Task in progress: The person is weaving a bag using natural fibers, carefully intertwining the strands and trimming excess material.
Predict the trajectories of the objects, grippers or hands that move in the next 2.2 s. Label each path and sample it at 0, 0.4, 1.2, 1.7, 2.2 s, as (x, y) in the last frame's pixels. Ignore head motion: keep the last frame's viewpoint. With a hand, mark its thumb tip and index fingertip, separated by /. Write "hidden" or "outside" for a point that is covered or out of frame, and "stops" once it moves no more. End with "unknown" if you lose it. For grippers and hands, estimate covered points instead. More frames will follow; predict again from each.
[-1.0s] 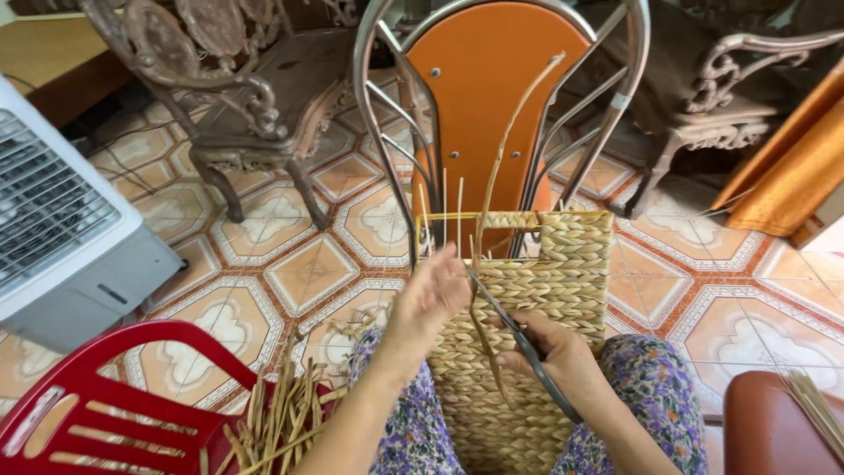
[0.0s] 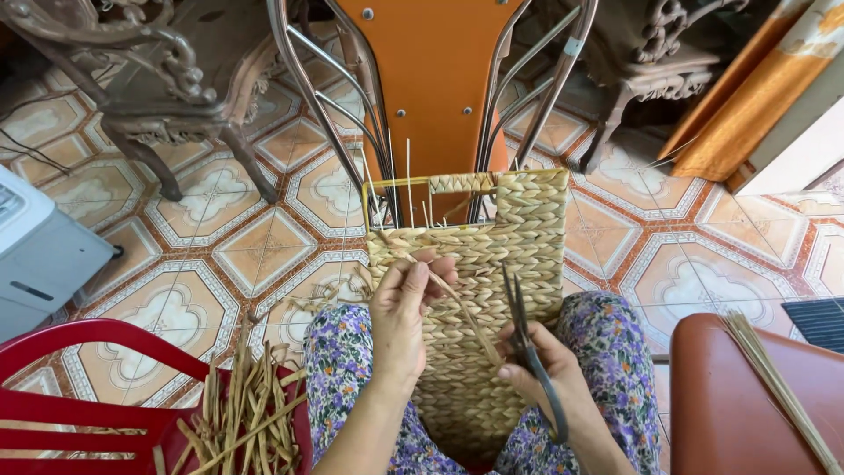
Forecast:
black metal scissors: (530, 354) (567, 326) (494, 344) (816, 429) (778, 432)
long dried fiber strand: (459, 301) (396, 311) (446, 320) (399, 271) (466, 274)
left hand: (422, 267)/(436, 260) (347, 287)/(358, 277) (427, 320)/(430, 301) (422, 328)/(445, 332) (466, 338)/(487, 349)
right hand: (497, 369)/(503, 339) (529, 337)/(534, 316) (464, 356)/(469, 336) (762, 397)/(799, 391) (654, 365)/(635, 347)

